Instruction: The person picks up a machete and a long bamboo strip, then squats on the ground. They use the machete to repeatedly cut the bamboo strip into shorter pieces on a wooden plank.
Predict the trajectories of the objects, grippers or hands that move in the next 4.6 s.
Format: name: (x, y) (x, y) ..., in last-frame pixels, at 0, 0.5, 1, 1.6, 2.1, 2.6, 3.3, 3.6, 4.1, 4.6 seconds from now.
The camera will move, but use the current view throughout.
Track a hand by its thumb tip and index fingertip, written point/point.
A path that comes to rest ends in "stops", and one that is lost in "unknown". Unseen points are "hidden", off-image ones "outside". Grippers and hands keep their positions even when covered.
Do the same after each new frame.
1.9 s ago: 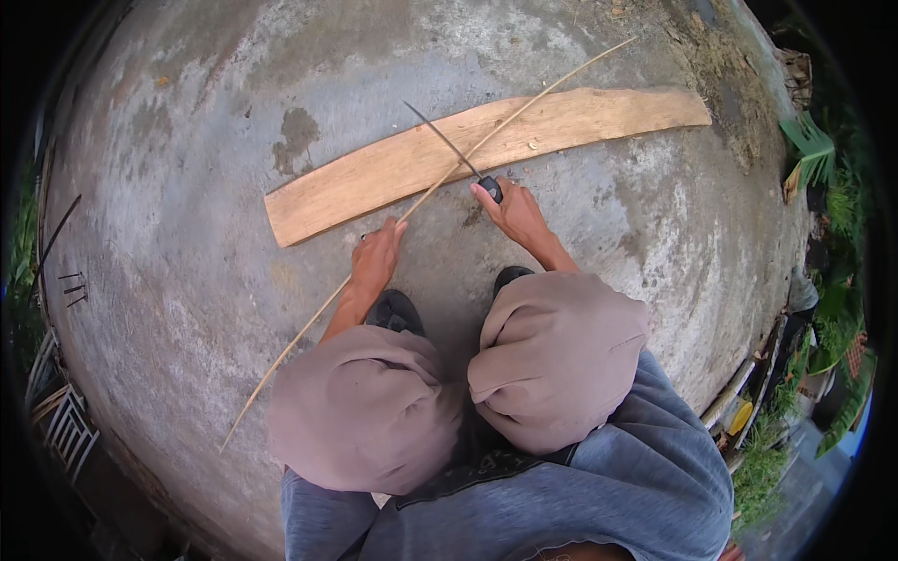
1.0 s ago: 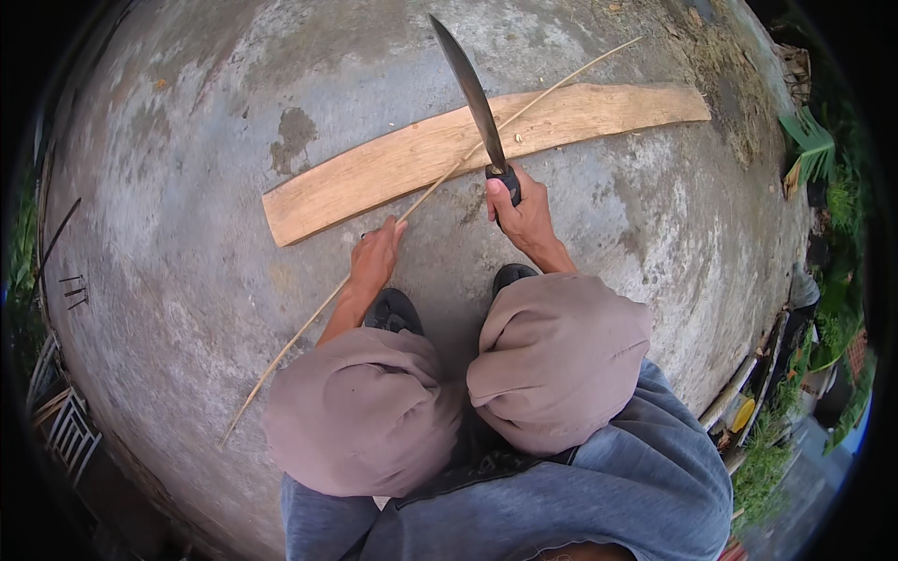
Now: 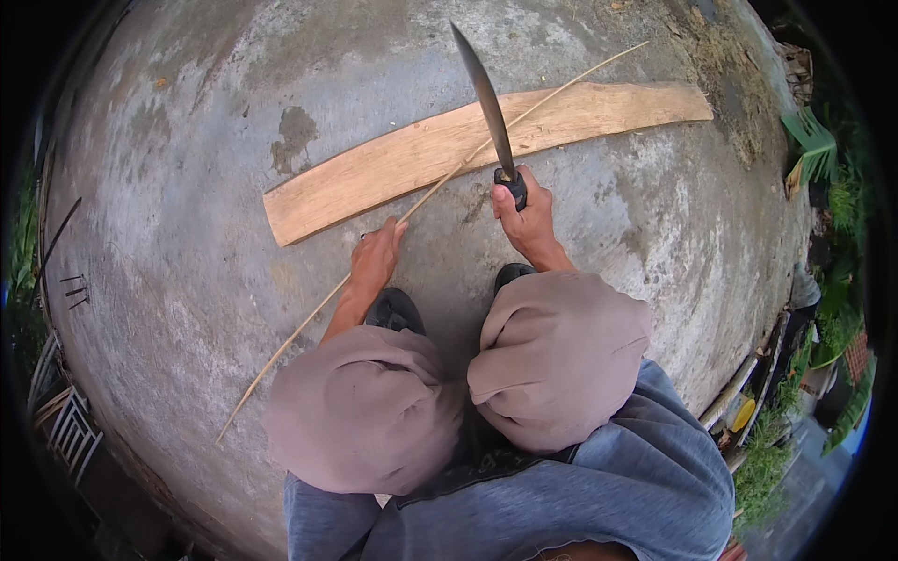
machete with black handle: (492, 116) (476, 134) (462, 159) (467, 140) (463, 154) (483, 142) (497, 99) (460, 153) (459, 147) (464, 153)
right hand: (483, 186)/(493, 193) (482, 194)/(494, 201) (475, 192)/(492, 202) (481, 187)/(493, 200) (473, 188)/(489, 201) (493, 188)/(503, 196) (482, 173)/(490, 163) (472, 195)/(495, 204) (468, 186)/(481, 199) (473, 183)/(486, 206)

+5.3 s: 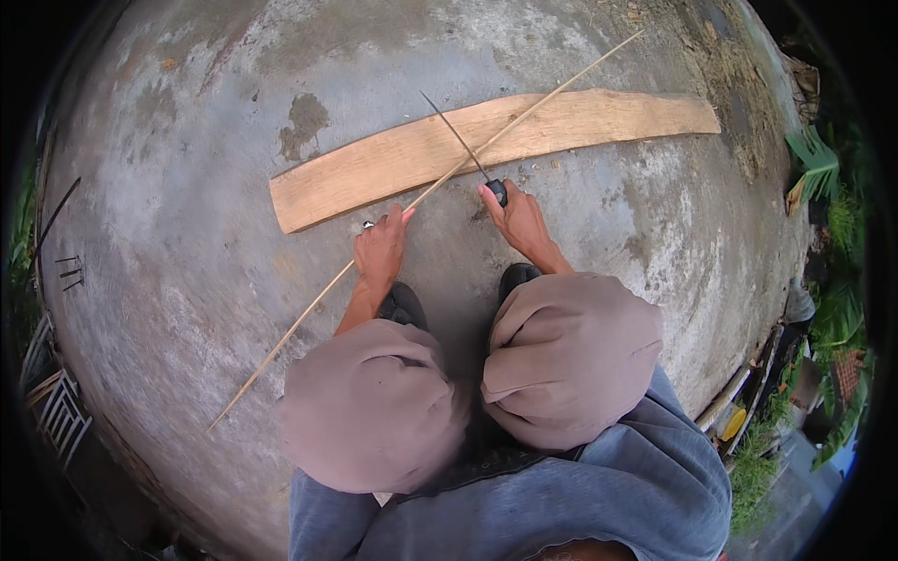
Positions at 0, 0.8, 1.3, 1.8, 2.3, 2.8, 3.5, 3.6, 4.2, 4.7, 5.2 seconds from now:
machete with black handle: (469, 151) (500, 120) (492, 148) (473, 158) (474, 155) (483, 157) (472, 159) (486, 159) (472, 159) (461, 152) (464, 160)
right hand: (483, 195)/(502, 208) (499, 172)/(502, 193) (503, 164)/(499, 203) (483, 185)/(502, 216) (483, 181)/(493, 208) (490, 189)/(504, 215) (482, 190)/(501, 216) (496, 171)/(509, 209) (483, 186)/(503, 208) (471, 188)/(484, 202) (484, 194)/(498, 208)

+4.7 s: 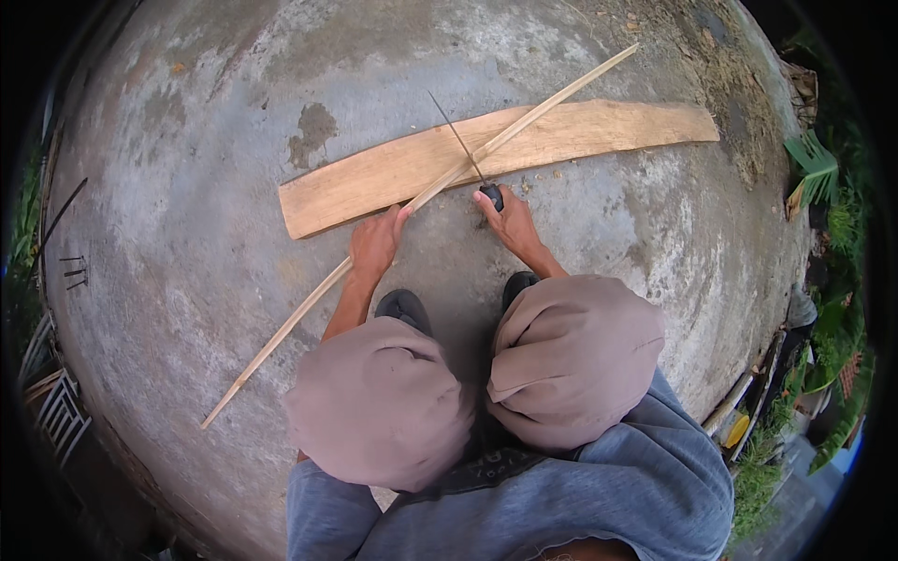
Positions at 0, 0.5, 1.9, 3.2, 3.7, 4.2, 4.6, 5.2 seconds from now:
machete with black handle: (469, 156) (471, 164) (602, 140) (509, 137) (538, 146) (508, 159) (489, 137) (475, 161)
long bamboo strip: (411, 206) (416, 210) (284, 335) stops
short bamboo strip: hidden hidden (566, 61) (371, 175) (372, 183) (357, 256) (361, 253) (367, 248)
left hand: (408, 210)/(394, 217) (415, 221)/(397, 229) (476, 89)/(463, 87) (467, 202)/(467, 202) (431, 205)/(428, 175) (401, 233)/(393, 218) unknown
right hand: (478, 191)/(492, 205) (491, 196)/(505, 211) (575, 170)/(588, 182) (491, 187)/(500, 181) (513, 192)/(517, 189) (518, 197)/(525, 203) (500, 196)/(509, 188) (494, 201)/(507, 204)

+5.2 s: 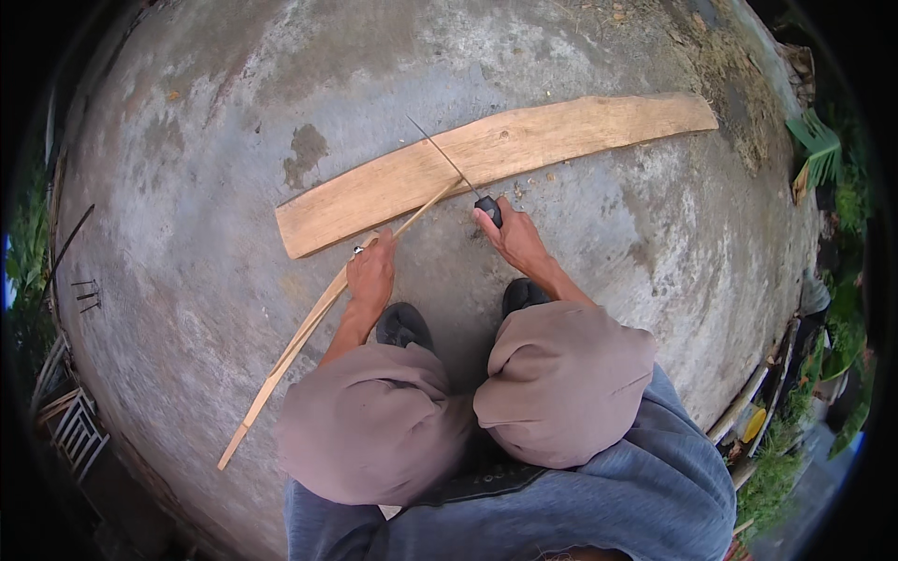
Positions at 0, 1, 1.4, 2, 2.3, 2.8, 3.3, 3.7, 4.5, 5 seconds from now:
machete with black handle: (457, 173) (462, 173) (463, 169) (471, 167) (459, 168) (462, 169) (465, 156) (454, 171) (462, 168) (464, 169)
short bamboo strip: (358, 268) (360, 263) (355, 265) (315, 264) (318, 267) (325, 272) (339, 271) (355, 266) (371, 266) (372, 261)
left hand: (393, 243)/(386, 234) (391, 245)/(382, 235) (386, 241)/(378, 235) (381, 231)/(378, 228) (380, 231)/(374, 228) (373, 238)/(371, 237) (383, 240)/(375, 234) (393, 240)/(384, 230) stops

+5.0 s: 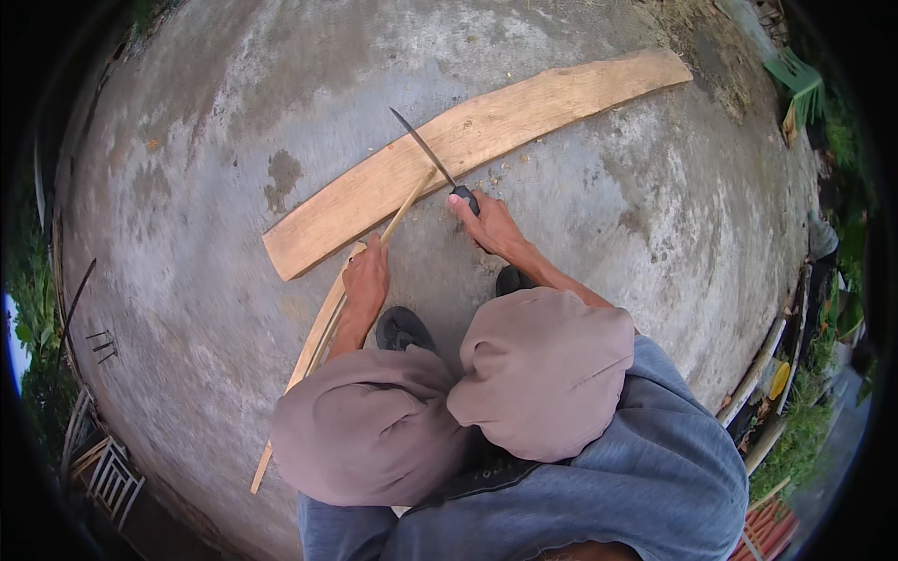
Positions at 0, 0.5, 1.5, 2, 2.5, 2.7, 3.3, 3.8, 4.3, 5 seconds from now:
machete with black handle: (438, 164) (455, 170) (441, 168) (442, 166) (442, 169) (443, 160) (442, 169) (443, 171) (456, 168) (436, 165)
short bamboo strip: (363, 269) (364, 273) (345, 284) (347, 286) (360, 284) (359, 282) (383, 270) (384, 270) (334, 266) (327, 243)
left hand: (387, 248)/(375, 237) (397, 248)/(381, 261) (388, 242)/(376, 236) (389, 245)/(376, 243) (393, 247)/(379, 247) (393, 248)/(379, 248) (402, 252)/(388, 256) (401, 252)/(389, 255) (384, 229)/(368, 231) (372, 216)/(363, 216)
right hand: (454, 200)/(471, 215) (466, 196)/(477, 222) (461, 204)/(481, 206) (460, 202)/(478, 209) (457, 203)/(474, 208) (456, 202)/(472, 207) (456, 207)/(473, 211) (457, 207)/(475, 214) (473, 205)/(495, 203) (465, 200)/(487, 191)

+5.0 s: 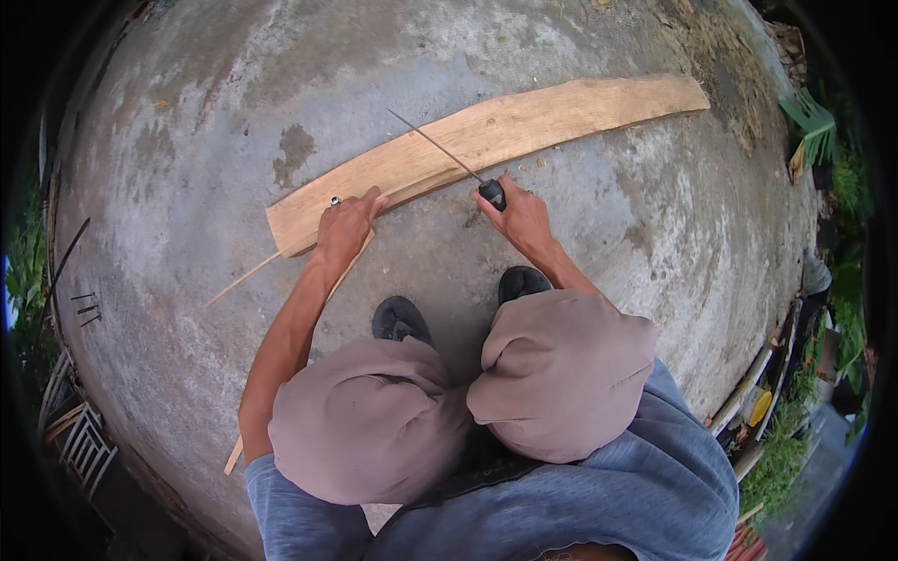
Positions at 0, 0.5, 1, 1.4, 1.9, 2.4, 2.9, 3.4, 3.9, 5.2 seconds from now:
machete with black handle: (452, 157) (456, 157) (460, 162) (456, 157) (436, 163) (471, 156) (458, 174) (470, 172) (455, 196) (498, 161)
short bamboo strip: (331, 224) (332, 223) (334, 219) (329, 259) (320, 275) (357, 262) (376, 263) (384, 257) (393, 251) (404, 233)
left hand: (381, 202)/(370, 201) (379, 204)/(368, 201) (378, 204)/(368, 199) (392, 210)/(375, 219) (403, 209)/(381, 219) (401, 209)/(390, 236) (411, 212)/(400, 244) (416, 205)/(406, 238) (424, 204)/(413, 235) (425, 206)/(410, 222)
right hand: (477, 196)/(499, 190) (481, 198)/(503, 191) (482, 197)/(505, 192) (477, 203)/(496, 199) (476, 208)/(497, 202) (480, 199)/(499, 201) (479, 221)/(499, 211) (489, 218)/(510, 213) (490, 222)/(510, 216) (499, 210)/(519, 207)

